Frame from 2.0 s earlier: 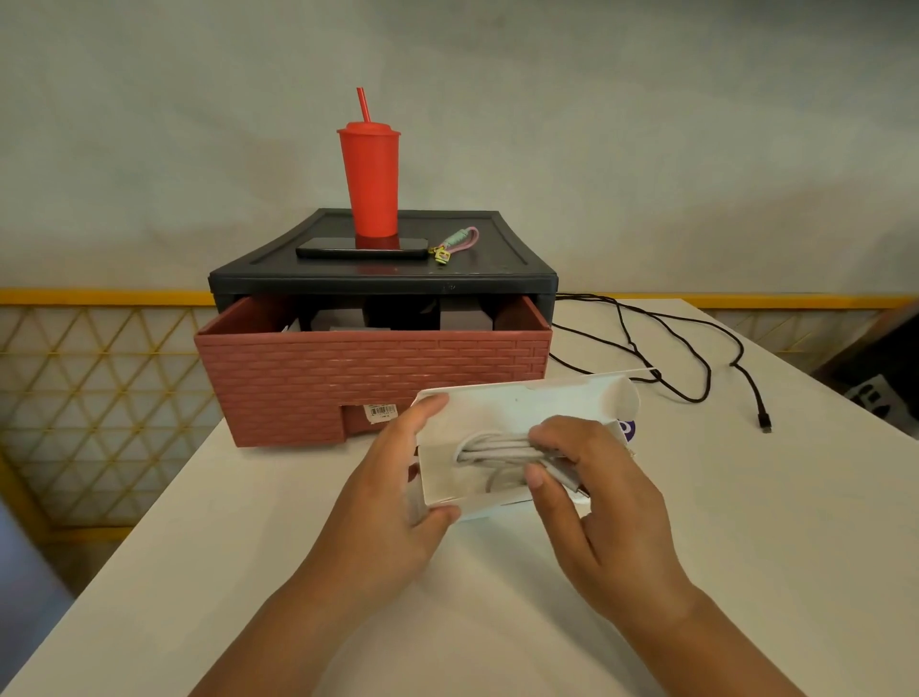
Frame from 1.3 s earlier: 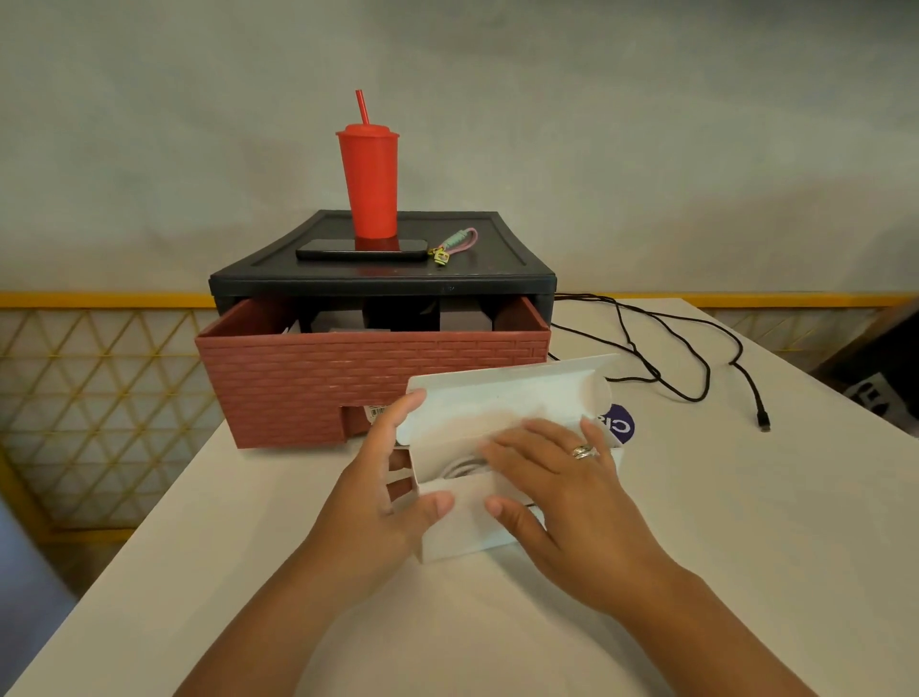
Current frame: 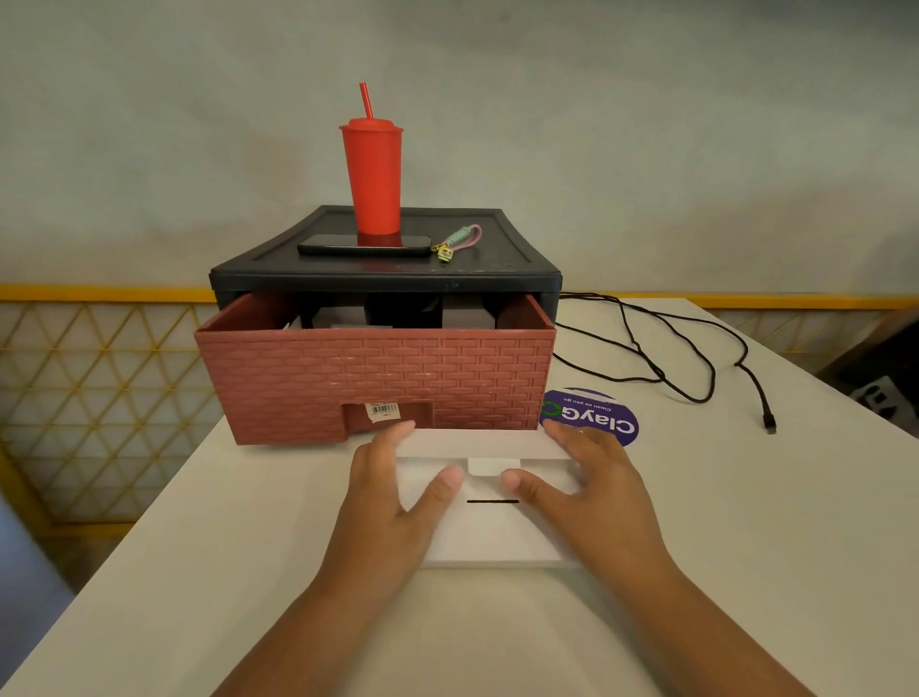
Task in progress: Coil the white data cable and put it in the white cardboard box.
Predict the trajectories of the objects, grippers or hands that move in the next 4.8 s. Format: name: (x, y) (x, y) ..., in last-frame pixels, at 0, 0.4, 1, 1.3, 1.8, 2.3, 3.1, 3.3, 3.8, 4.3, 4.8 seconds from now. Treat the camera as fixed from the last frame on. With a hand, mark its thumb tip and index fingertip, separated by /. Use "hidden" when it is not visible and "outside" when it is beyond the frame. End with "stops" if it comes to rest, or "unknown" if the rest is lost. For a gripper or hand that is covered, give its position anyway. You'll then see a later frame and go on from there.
white cardboard box: (488, 497) (488, 500) (502, 507) (513, 523) (533, 551) (654, 557) (663, 520) (680, 530) stops
red-brown plastic drawer: (378, 371) (378, 371) (378, 371) (378, 371) (378, 371) (378, 371) (378, 371) (378, 371) (381, 370) (365, 407) (344, 444)
left hand: (460, 463)/(416, 412) (441, 462)/(422, 416) (470, 488)/(431, 443) (471, 501)/(451, 451) (522, 516)/(480, 464) (650, 531)/(573, 461) (651, 531)/(655, 489) (478, 408)/(483, 418) (352, 368)/(380, 397) (316, 422)/(355, 428) (395, 505)/(393, 502)
right hand: (498, 476)/(539, 410) (514, 483)/(530, 424) (526, 471)/(564, 421) (547, 514)/(574, 444) (558, 621)/(610, 542) outside/(683, 565) (693, 647)/(655, 493) (627, 468)/(630, 416) (581, 328)/(537, 279) (592, 322)/(542, 266) (572, 385)/(591, 344)

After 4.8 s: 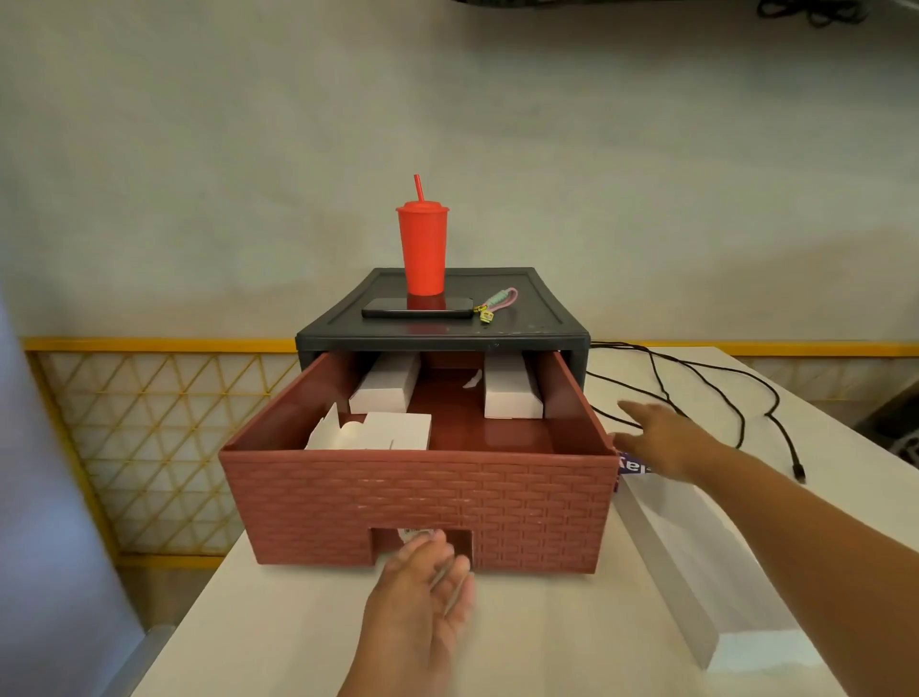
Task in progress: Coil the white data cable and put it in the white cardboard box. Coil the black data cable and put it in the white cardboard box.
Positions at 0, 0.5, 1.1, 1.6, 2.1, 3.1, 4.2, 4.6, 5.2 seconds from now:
white cardboard box: (704, 569) (708, 612) (714, 667) (569, 529) (493, 398) (522, 442) (512, 365) stops
red-brown plastic drawer: (422, 477) (422, 477) (422, 477) (422, 477) (413, 477) (425, 496) (414, 473) (423, 436) (433, 406)
left hand: (448, 536)/(446, 534) (584, 630)/(585, 616) (703, 633)/(742, 624) (554, 489)/(580, 475) (484, 378)/(479, 380) (531, 463)/(523, 463) (468, 466)/(444, 474) (466, 424)/(463, 419) (465, 386)/(465, 386)
right hand: (600, 434)/(617, 396) (670, 606)/(711, 511) outside/(719, 505) (595, 503)/(613, 414) (583, 400)/(578, 398) (576, 393)/(562, 392) (607, 481)/(586, 500) (656, 510)/(645, 511) (728, 474)/(733, 467)

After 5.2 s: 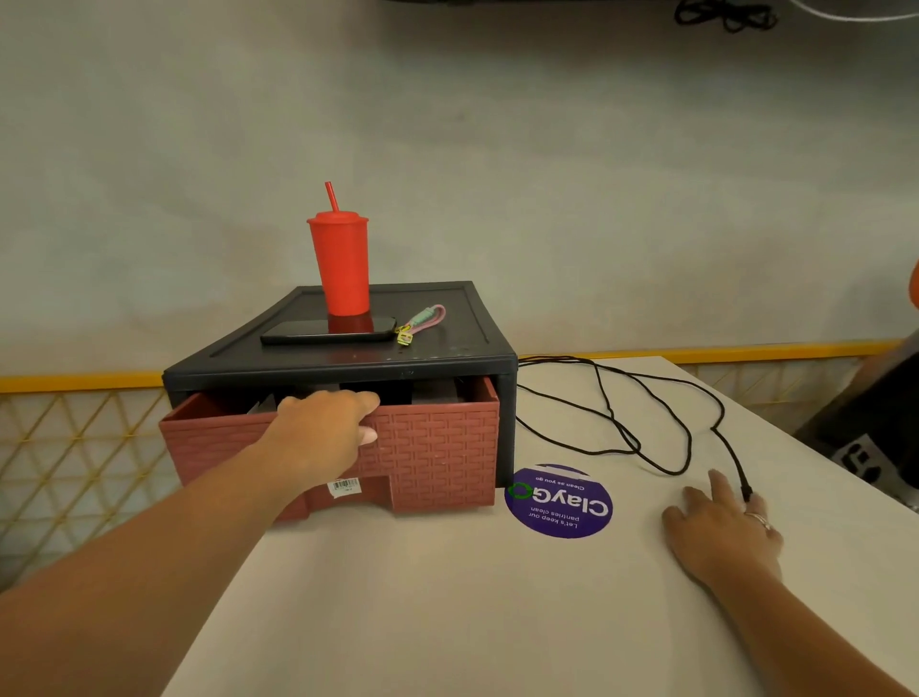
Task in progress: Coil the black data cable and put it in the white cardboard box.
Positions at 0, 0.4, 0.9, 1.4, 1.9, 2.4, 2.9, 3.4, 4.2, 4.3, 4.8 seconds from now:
black data cable: (623, 414) (623, 414) (627, 417) (590, 467) (599, 506) (613, 495) (624, 492) (625, 508) (646, 509) (642, 537) (599, 559)
left hand: (374, 424)/(374, 424) (377, 548)/(362, 493) (404, 579)/(397, 525) (453, 588)/(476, 619) (448, 674)/outside (235, 536)/(294, 523) (185, 542)/(232, 557) (194, 563)/(207, 582) (148, 540)/(191, 495) (129, 535)/(144, 483) (352, 575)/(376, 541)
right hand: (677, 504)/(682, 492) (685, 505)/(695, 494) (694, 513)/(695, 527) outside (582, 545)/(583, 512) (659, 486)/(670, 509) (765, 521)/(754, 516) (628, 554)/(619, 530) (439, 642)/(423, 631) outside (423, 617)/(420, 629)

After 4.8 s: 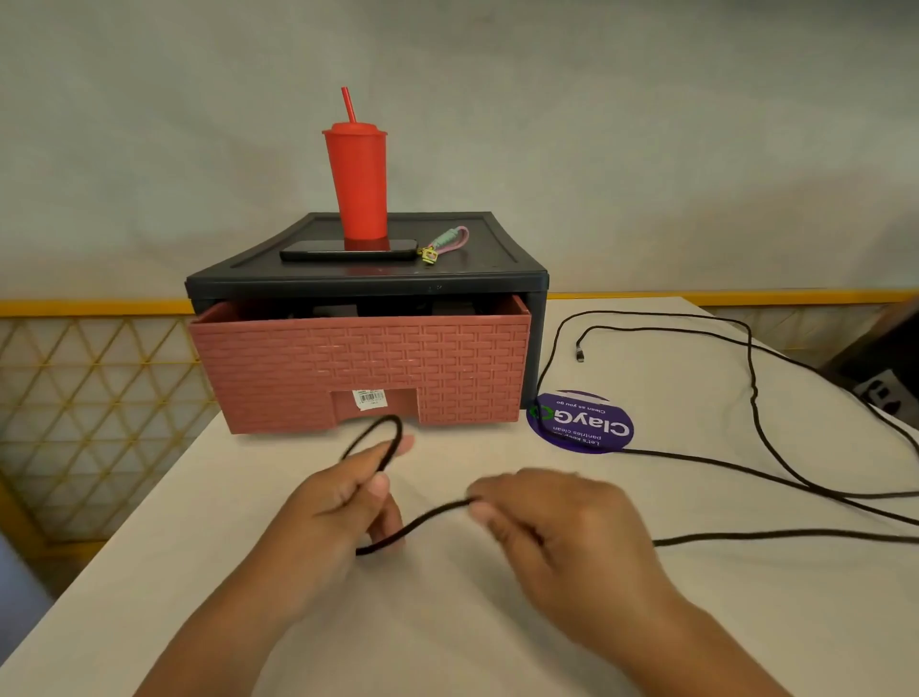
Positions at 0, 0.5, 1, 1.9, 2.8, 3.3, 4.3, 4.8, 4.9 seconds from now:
black data cable: (639, 453) (597, 451) (593, 458) (474, 473) (415, 457) (368, 462) (468, 506) (361, 445) (361, 451)
left hand: (393, 465)/(415, 436) (334, 451)/(411, 425) (372, 447)/(387, 404) (399, 462)/(423, 474) (334, 422)/(406, 392) (306, 419)/(335, 371) (442, 538)/(455, 512) (279, 432)/(315, 405) (303, 409)/(312, 376)
right hand: (473, 491)/(464, 509) (489, 477)/(470, 469) (400, 619)/(367, 545) (471, 483)/(441, 527) (474, 479)/(472, 486) (401, 578)/(359, 520) (544, 419)/(528, 444) (440, 519)/(436, 518) (417, 547)/(402, 538)

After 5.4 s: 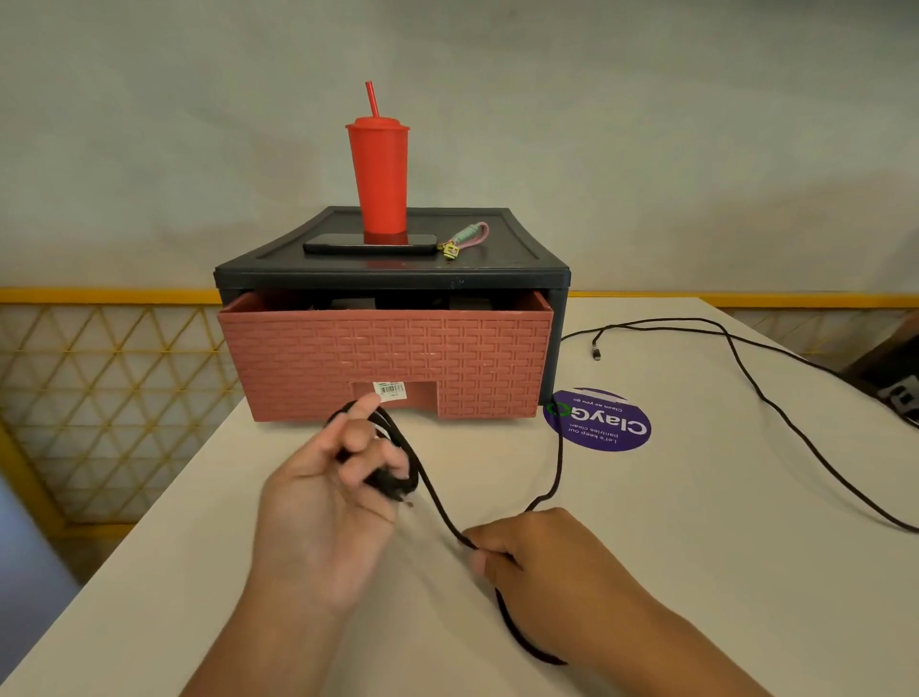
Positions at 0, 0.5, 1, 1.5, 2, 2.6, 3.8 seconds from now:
black data cable: (399, 457) (403, 457) (454, 487) (494, 500) (466, 484) (372, 431) (448, 476)
left hand: (366, 428)/(386, 395) (422, 428)/(443, 418) (505, 487)/(488, 444) (498, 497)/(503, 560) (417, 419)/(459, 435) (313, 404)/(365, 367) (490, 485)/(474, 443)
right hand: (481, 531)/(477, 548) (454, 549)/(432, 552) (523, 490)/(511, 492) (583, 444)/(598, 426) (489, 475)/(536, 522) (543, 443)/(537, 434) (518, 569)/(535, 584)

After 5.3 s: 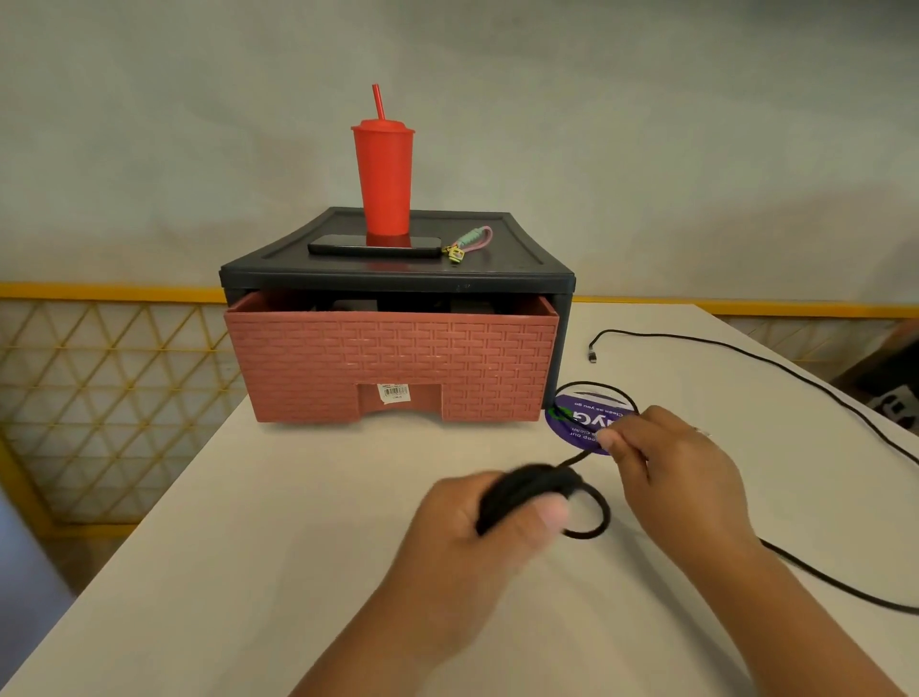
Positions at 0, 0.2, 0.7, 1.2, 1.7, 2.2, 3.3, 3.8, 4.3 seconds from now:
black data cable: (538, 493) (501, 479) (391, 430) (420, 443) (445, 461) (459, 464) (505, 499) (495, 493) (453, 474)
left hand: (559, 511)/(553, 548) (476, 457)/(447, 501) (338, 403)/(380, 400) (398, 428)/(439, 374) (472, 448)/(470, 386) (490, 471)/(487, 384) (542, 519)/(496, 542) (525, 514)/(478, 537) (472, 487)/(439, 514)
right hand: (606, 429)/(612, 450) (576, 496)/(542, 454) (488, 469)/(469, 528) (446, 554)/(458, 648) (444, 620)/(485, 688) (509, 597)/(481, 573) (636, 399)/(651, 425) (585, 423)/(586, 414) (761, 374)/(726, 371)

